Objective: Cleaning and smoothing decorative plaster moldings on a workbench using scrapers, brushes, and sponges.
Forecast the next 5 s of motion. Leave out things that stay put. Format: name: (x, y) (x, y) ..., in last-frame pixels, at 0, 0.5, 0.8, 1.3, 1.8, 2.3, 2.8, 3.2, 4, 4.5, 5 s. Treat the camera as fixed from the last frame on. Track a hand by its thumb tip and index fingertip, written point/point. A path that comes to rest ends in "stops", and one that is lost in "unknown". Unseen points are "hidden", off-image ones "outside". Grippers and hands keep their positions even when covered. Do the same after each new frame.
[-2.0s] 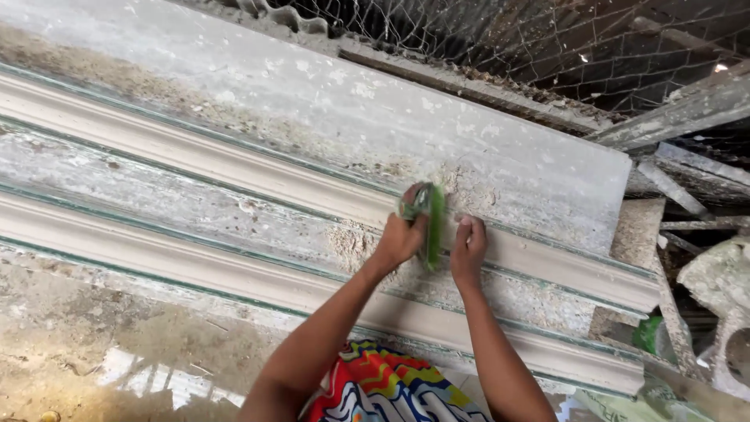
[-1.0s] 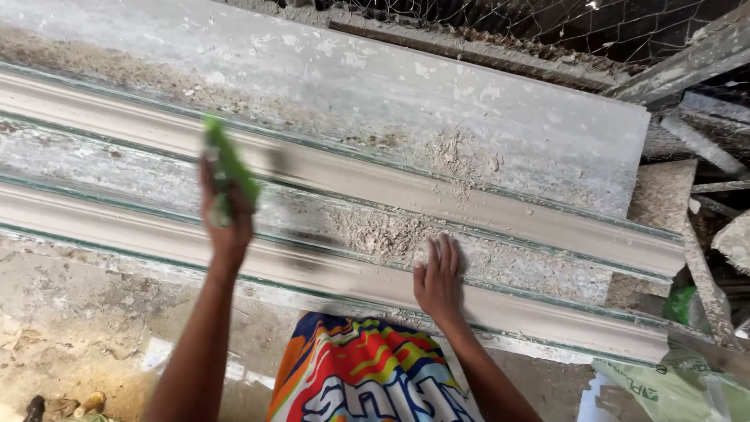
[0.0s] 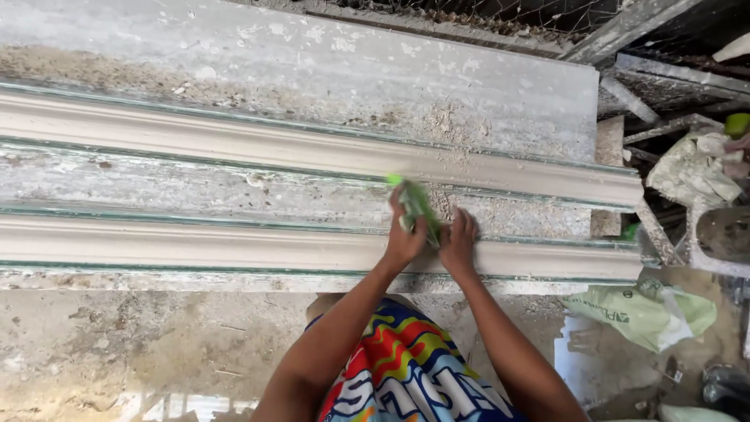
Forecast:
green hand brush: (416, 210) (291, 216) (431, 237) (303, 238) (341, 205) (512, 226) (465, 288) (375, 297) (385, 275) (505, 285) (596, 312)
left hand: (420, 212)/(400, 183) (291, 225)/(286, 211) (427, 229)/(425, 213) (285, 243)/(266, 244) (339, 220)/(335, 206) (505, 227)/(493, 206) (470, 306)/(450, 288) (383, 307)/(349, 295) (383, 282)/(385, 278) (500, 301)/(480, 276) (586, 316)/(574, 277)
right hand: (445, 227)/(455, 207) (464, 255)/(480, 245) (465, 250)/(479, 242) (487, 285)/(467, 288) (504, 280)/(485, 286) (543, 281)/(524, 284) (541, 286)/(525, 286) (545, 289)/(531, 289) (567, 288)/(551, 285) (576, 282)/(559, 281) (596, 283)/(575, 280)

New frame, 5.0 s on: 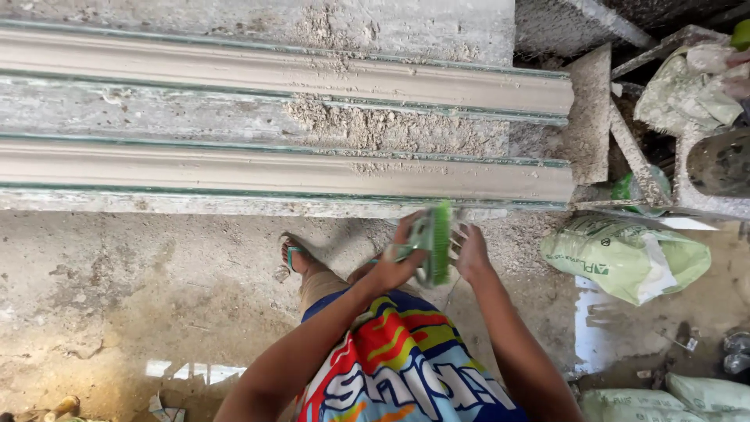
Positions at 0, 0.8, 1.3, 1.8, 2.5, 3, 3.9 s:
green hand brush: (431, 244) (474, 231) (333, 213) (331, 198) (288, 211) (416, 194) (287, 136)
left hand: (419, 248)/(411, 208) (460, 226)/(451, 190) (339, 221)/(308, 204) (328, 211)/(304, 192) (281, 222)/(246, 202) (401, 188)/(383, 163) (283, 154)/(264, 111)
right hand: (469, 222)/(456, 223) (511, 228)/(500, 226) (469, 228)/(459, 227) (456, 230)/(451, 228) (388, 219)/(401, 212) (436, 178)/(441, 175) (426, 144)/(431, 129)

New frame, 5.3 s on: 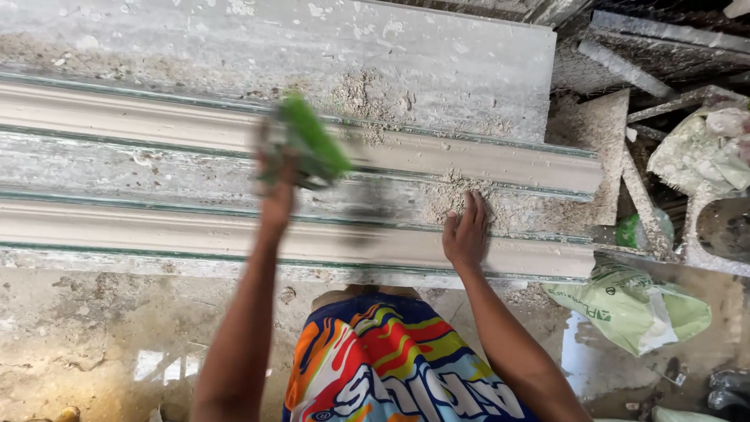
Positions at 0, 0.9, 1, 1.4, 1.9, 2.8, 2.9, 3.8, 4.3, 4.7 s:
green hand brush: (305, 144) (140, 95) (242, 119) (363, 105) (408, 106) (443, 37) (348, 8) (283, 124) (395, 103) (516, 170)
left hand: (288, 171)/(266, 144) (158, 85)/(117, 76) (228, 101)/(205, 99) (364, 110)/(358, 90) (403, 114)/(399, 72) (434, 53)/(425, 16) (349, 22)/outside (290, 112)/(280, 107) (393, 98)/(372, 83) (509, 160)/(493, 150)
right hand: (453, 213)/(468, 192) (452, 216)/(466, 196) (451, 216)/(466, 196) (452, 219)/(467, 199) (449, 217)/(466, 196) (453, 214)/(467, 193) (454, 214)/(468, 194) (450, 223)/(465, 202) (488, 224)/(502, 205) (568, 162)/(572, 157)

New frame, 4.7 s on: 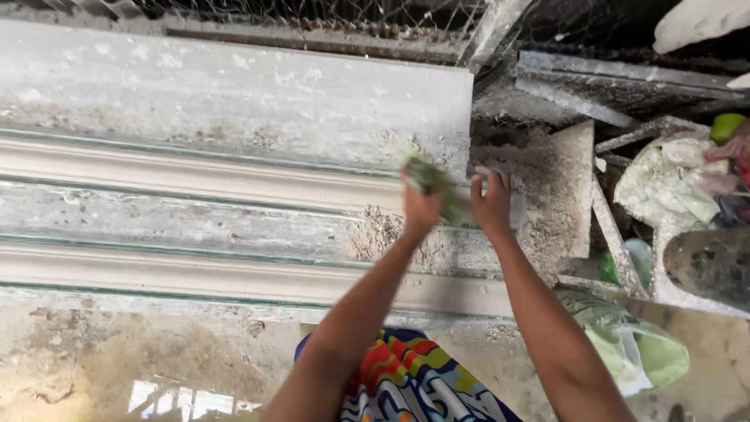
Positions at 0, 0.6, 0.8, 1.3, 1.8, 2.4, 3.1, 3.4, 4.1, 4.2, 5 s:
green hand brush: (434, 188) (362, 167) (462, 182) (386, 118) (299, 62) (358, 89) (362, 104) (459, 142) (434, 189) (493, 190) (535, 178)
left hand: (425, 178)/(410, 169) (375, 170)/(339, 154) (443, 167)/(439, 156) (401, 121)/(379, 97) (321, 79)/(295, 57) (375, 96)/(364, 64) (373, 110)/(350, 85) (458, 152)/(446, 115) (427, 191)/(405, 168) (495, 192)/(474, 158) (534, 170)/(524, 144)
right hand: (475, 178)/(482, 172) (477, 166)/(481, 152) (481, 165)/(481, 153) (479, 167)/(486, 157) (480, 169)/(487, 159) (484, 171)/(489, 162) (490, 173)/(496, 160) (490, 176)/(490, 169) (538, 191)/(540, 188) (526, 176)/(525, 175) (541, 174)/(531, 186)

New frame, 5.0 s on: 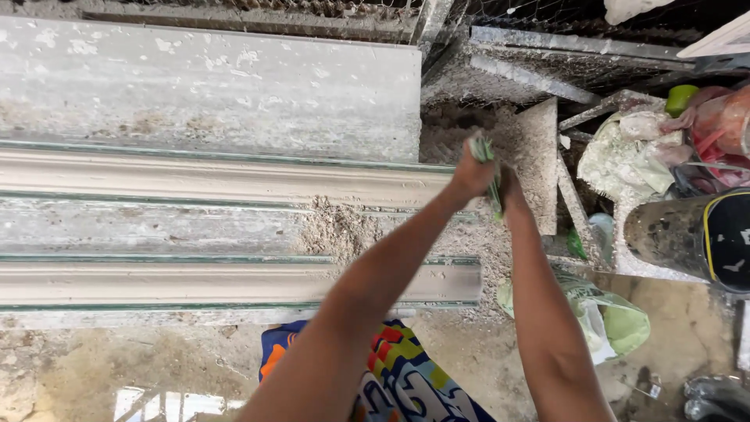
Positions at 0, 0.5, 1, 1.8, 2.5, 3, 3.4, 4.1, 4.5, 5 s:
green hand brush: (489, 171) (157, 203) (309, 204) (185, 217) (144, 244) (306, 254) (224, 237) (137, 237) stops
left hand: (488, 163)/(477, 135) (170, 202)/(130, 187) (310, 219)/(290, 185) (177, 229)/(162, 207) (123, 242)/(121, 209) (296, 247)/(289, 250) (210, 251)/(222, 233) (94, 252)/(130, 252) (88, 256)/(114, 244) (87, 255)/(110, 241)
right hand: (497, 165)/(489, 177) (488, 245)/(481, 244) (453, 244)/(465, 232) (392, 262)/(415, 238) (411, 284)/(427, 267) (415, 285)/(416, 281) (398, 285)/(401, 280) (262, 254)/(264, 250) (259, 256)/(257, 251) (260, 257)/(241, 254)

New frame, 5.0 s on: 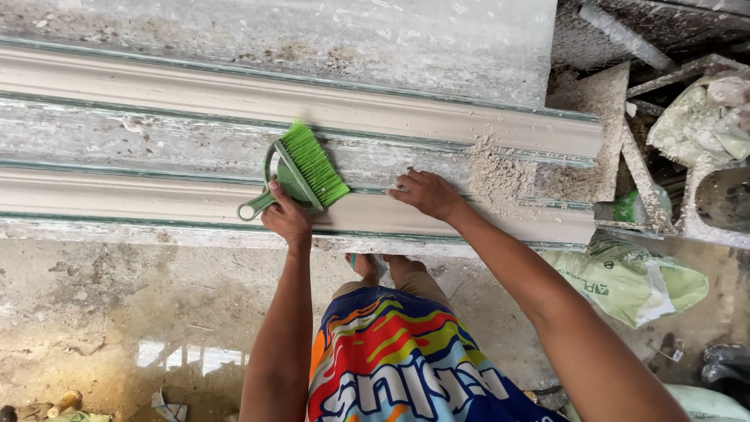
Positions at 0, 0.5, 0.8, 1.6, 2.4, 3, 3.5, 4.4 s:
green hand brush: (301, 172) (279, 182) (393, 200) (373, 223) (434, 257) (607, 274) (484, 268) (456, 268)
left hand: (271, 182)/(275, 175) (247, 188)/(212, 178) (391, 202)/(380, 193) (372, 254)/(373, 218) (419, 282)/(452, 257) (571, 295)/(618, 278) (475, 295)/(503, 281) (438, 288)/(474, 274)
right hand: (406, 196)/(388, 193) (457, 193)/(460, 191) (487, 201)/(488, 195) (532, 274)/(523, 270) (520, 296)/(504, 286) (553, 279)/(543, 264) (560, 275)/(534, 263) (584, 256)/(562, 254)

